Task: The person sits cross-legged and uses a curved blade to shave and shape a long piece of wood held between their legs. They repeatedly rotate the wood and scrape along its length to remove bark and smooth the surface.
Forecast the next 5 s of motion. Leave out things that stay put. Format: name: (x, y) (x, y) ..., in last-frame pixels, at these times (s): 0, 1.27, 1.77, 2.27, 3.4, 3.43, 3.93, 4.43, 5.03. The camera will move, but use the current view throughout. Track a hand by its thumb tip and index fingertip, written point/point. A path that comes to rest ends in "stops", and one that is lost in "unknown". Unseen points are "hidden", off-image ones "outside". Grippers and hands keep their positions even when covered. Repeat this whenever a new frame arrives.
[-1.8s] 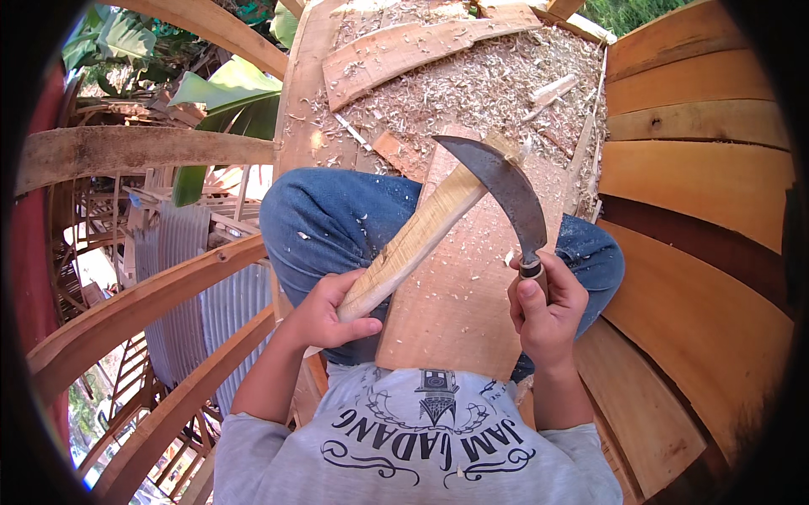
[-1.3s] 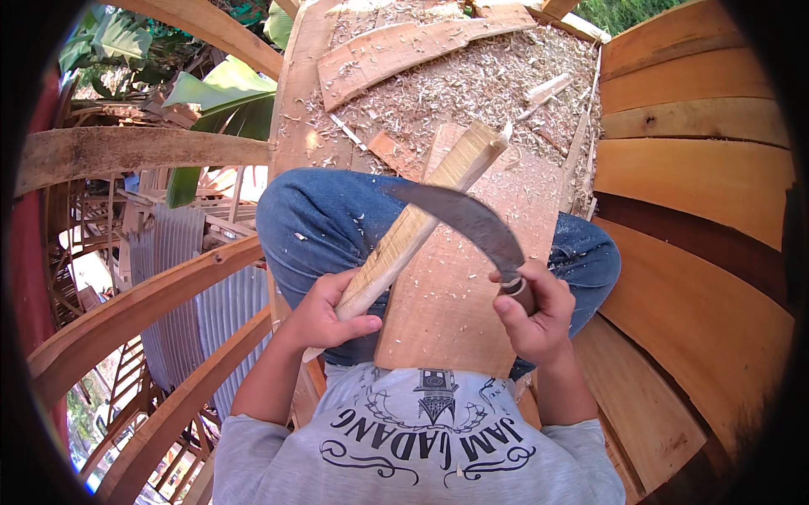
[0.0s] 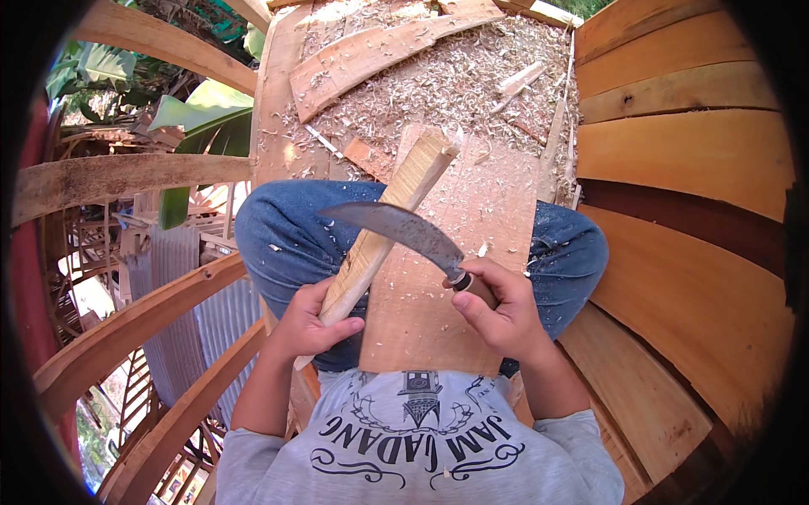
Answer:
curved sickle knife: (417, 235) (577, 190) (466, 231) (456, 261) (453, 273) (456, 267) (535, 189) (640, 164) (619, 187)
long carved wooden stick: (377, 242) (372, 235) (397, 239) (416, 238) (434, 238) (437, 237) (440, 256) (414, 254) (434, 259)
left hand: (360, 325)/(356, 283) (360, 325)/(353, 294) (374, 319)/(376, 295) (382, 335)/(375, 315) (398, 346)/(386, 319) (400, 350)/(388, 322) (405, 355)/(393, 324) (390, 356)/(382, 334) (402, 367)/(396, 343)
right hand: (459, 293)/(457, 270) (555, 249)/(541, 232) (490, 282)/(489, 269) (466, 285)/(503, 288) (466, 288)/(515, 294) (468, 282)/(518, 291) (528, 213)/(567, 240) (620, 184)/(611, 220) (609, 210)/(597, 240)

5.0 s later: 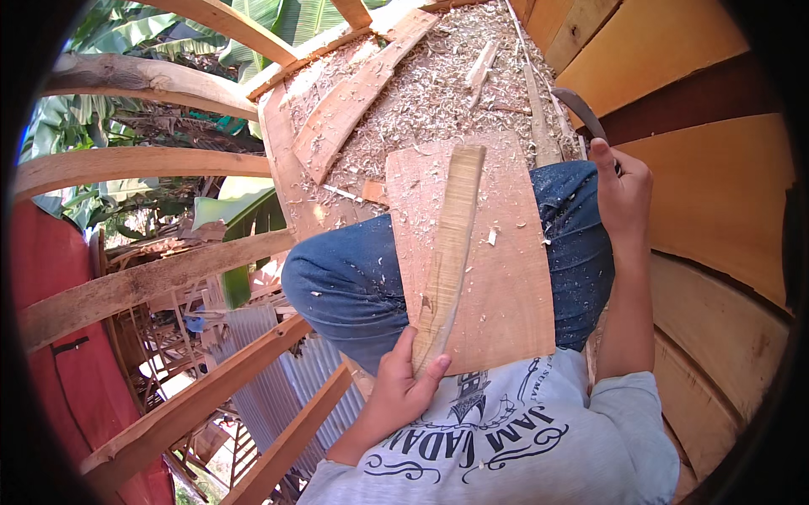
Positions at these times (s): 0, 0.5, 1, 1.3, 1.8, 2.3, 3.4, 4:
curved sickle knife: (589, 119) (500, 229) (466, 259) (512, 169) (458, 227) (460, 258) (453, 305) (462, 308)
long carved wooden stick: (449, 259) (459, 263) (435, 244) (460, 257) (438, 257) (447, 253) (449, 252) (453, 245)
left hand: (447, 361)/(439, 342) (452, 365)/(444, 337) (433, 353)/(431, 316) (445, 361)/(446, 321) (438, 356)/(441, 315) (444, 353)/(445, 315) (441, 361)/(449, 319) (448, 355)/(451, 318)
right hand: (585, 146)/(599, 180) (507, 235)/(566, 232) (487, 269)/(544, 260) (507, 197)/(568, 196) (478, 235)/(533, 225) (482, 256)/(517, 239) (476, 298)/(512, 272) (477, 303)/(522, 280)

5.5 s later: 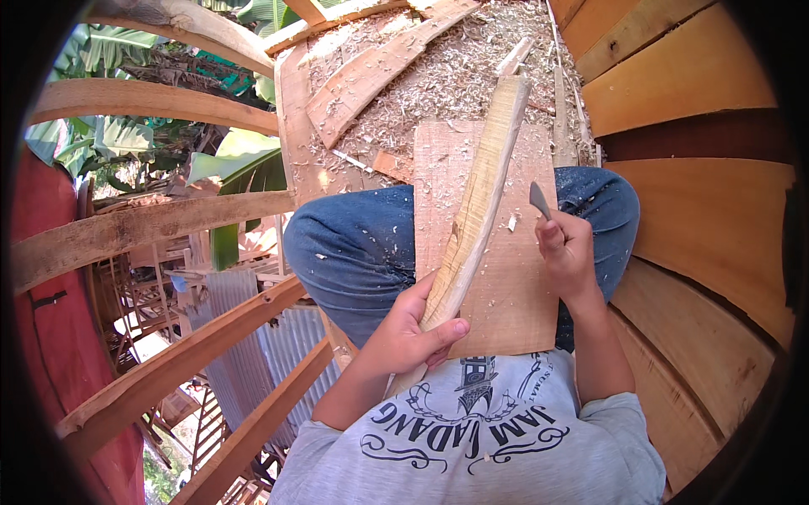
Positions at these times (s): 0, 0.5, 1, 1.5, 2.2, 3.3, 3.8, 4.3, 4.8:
curved sickle knife: (541, 203) (558, 194) (494, 242) (550, 168) (612, 141) (617, 120) (498, 226) (484, 276) (531, 165)
long carved wooden stick: (470, 234) (499, 247) (468, 215) (505, 215) (522, 209) (557, 207) (486, 207) (488, 198) (504, 213)
left hand: (468, 323)/(468, 269) (456, 346)/(449, 313) (459, 316)/(452, 293) (490, 332)/(465, 320) (477, 335)/(454, 322) (481, 357)/(481, 331) (443, 339)/(467, 331) (446, 357)/(459, 336) (459, 373)/(458, 346)
right hand: (538, 222)/(542, 241) (496, 224)/(481, 234) (493, 266)/(500, 259) (555, 183)/(581, 206) (596, 168)/(612, 198) (610, 149)/(620, 186) (508, 228)/(563, 216) (486, 288)/(537, 261) (519, 201)/(543, 210)

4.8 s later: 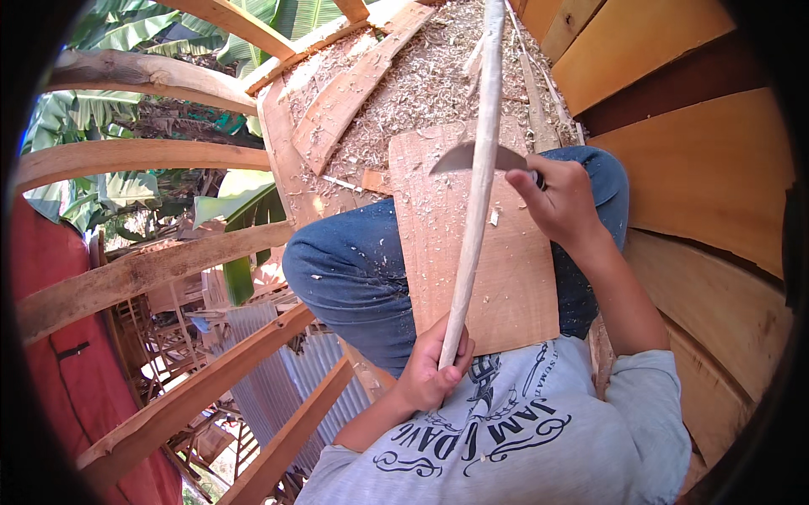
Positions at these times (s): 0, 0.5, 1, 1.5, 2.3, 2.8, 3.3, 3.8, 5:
curved sickle knife: (499, 157) (512, 176) (441, 312) (449, 302) (447, 318) (439, 321) (457, 314) (456, 313) (467, 274)
long carved wooden stick: (478, 208) (456, 207) (438, 205) (461, 198) (475, 200) (484, 202) (477, 196) (488, 202) (473, 195)
left hand: (451, 369)/(455, 344) (469, 369)/(444, 352) (463, 359)/(443, 343) (467, 353)/(449, 341) (469, 353)/(454, 339) (473, 348)/(458, 332) (468, 345)/(459, 329) (477, 348)/(460, 330) (466, 347)/(456, 326)
right hand: (491, 194)/(521, 199) (531, 184)/(522, 231) (457, 301)/(497, 271) (464, 303)/(503, 274) (464, 283)/(498, 259) (461, 285)/(495, 268) (488, 234)/(514, 230) (492, 237)/(521, 238) (480, 266)/(522, 255)

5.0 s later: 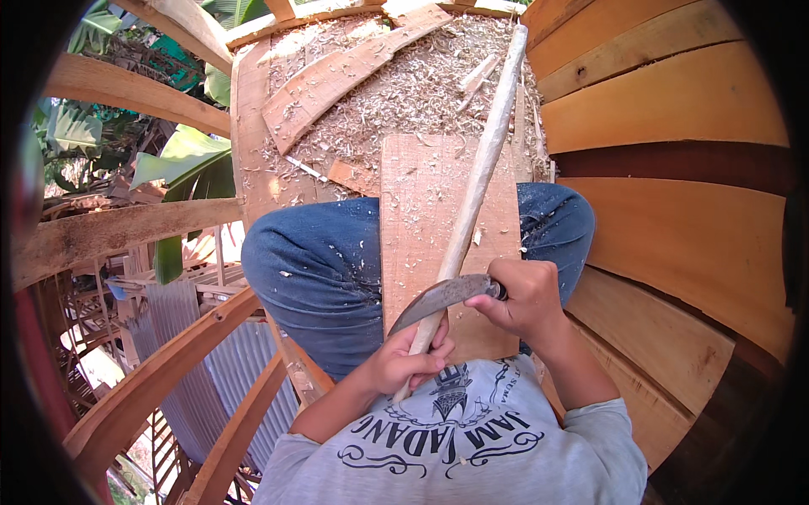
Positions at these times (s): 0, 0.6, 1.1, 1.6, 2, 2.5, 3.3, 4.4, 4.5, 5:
curved sickle knife: (450, 292) (513, 198) (511, 196) (506, 189) (435, 253) (550, 93) (499, 137) (422, 230) (434, 192) (401, 204)
long carved wooden stick: (468, 215) (467, 224) (484, 217) (446, 189) (430, 168) (423, 157) (424, 158) (443, 163) (422, 167) (397, 166)
left hand: (445, 364)/(433, 342) (440, 379)/(430, 352) (445, 365)/(435, 347) (418, 326)/(409, 298) (394, 290)/(378, 272) (390, 290)/(375, 270) (388, 290)/(382, 257) (384, 307)/(393, 267) (382, 306)/(386, 271) (382, 305)/(368, 279)
right hand: (469, 286)/(502, 279) (490, 237)/(522, 242) (479, 244)/(511, 242) (506, 214)/(508, 227) (441, 268)/(479, 261) (532, 117)/(547, 155) (476, 163)/(517, 182) (439, 214)/(490, 204) (428, 199)/(485, 186) (404, 228)/(438, 220)

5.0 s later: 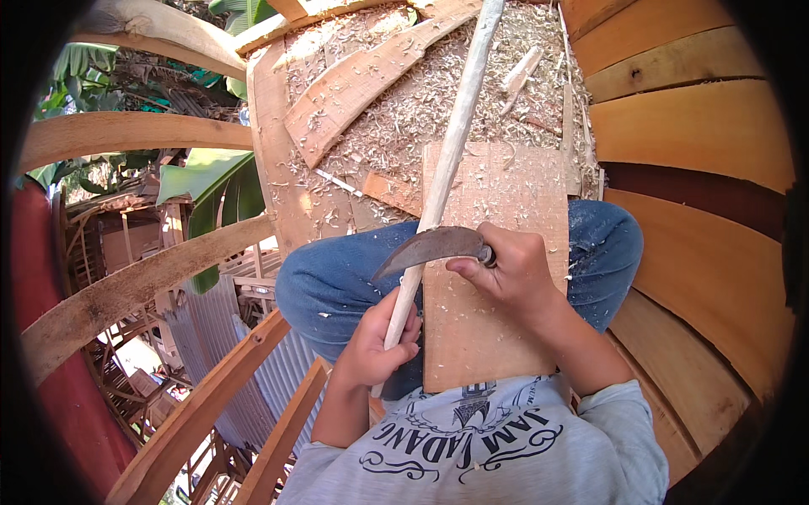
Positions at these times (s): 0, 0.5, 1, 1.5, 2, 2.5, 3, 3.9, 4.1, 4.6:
curved sickle knife: (442, 241) (444, 226) (420, 267) (411, 299) (546, 89) (531, 137) (561, 252) (627, 228) (603, 274) (530, 333)
long carved wooden stick: (437, 196) (437, 188) (430, 200) (431, 195) (410, 195) (435, 220) (534, 276) (576, 282) (579, 291) (579, 276)
left hand: (422, 347)/(408, 320) (419, 346)/(409, 320) (415, 352)/(404, 325) (417, 351)/(401, 326) (408, 353)/(395, 321) (418, 356)/(420, 327) (485, 391)/(484, 368) (499, 403)/(507, 384) (500, 408)/(505, 392) (498, 391)/(505, 373)
right hand: (446, 270)/(483, 257) (455, 257)/(491, 235) (443, 282)/(477, 262) (443, 294)/(474, 270) (543, 113)/(550, 131) (531, 163)/(544, 172) (550, 295)/(572, 281) (592, 274)/(597, 268) (589, 297)/(599, 279) (587, 260)/(596, 254)

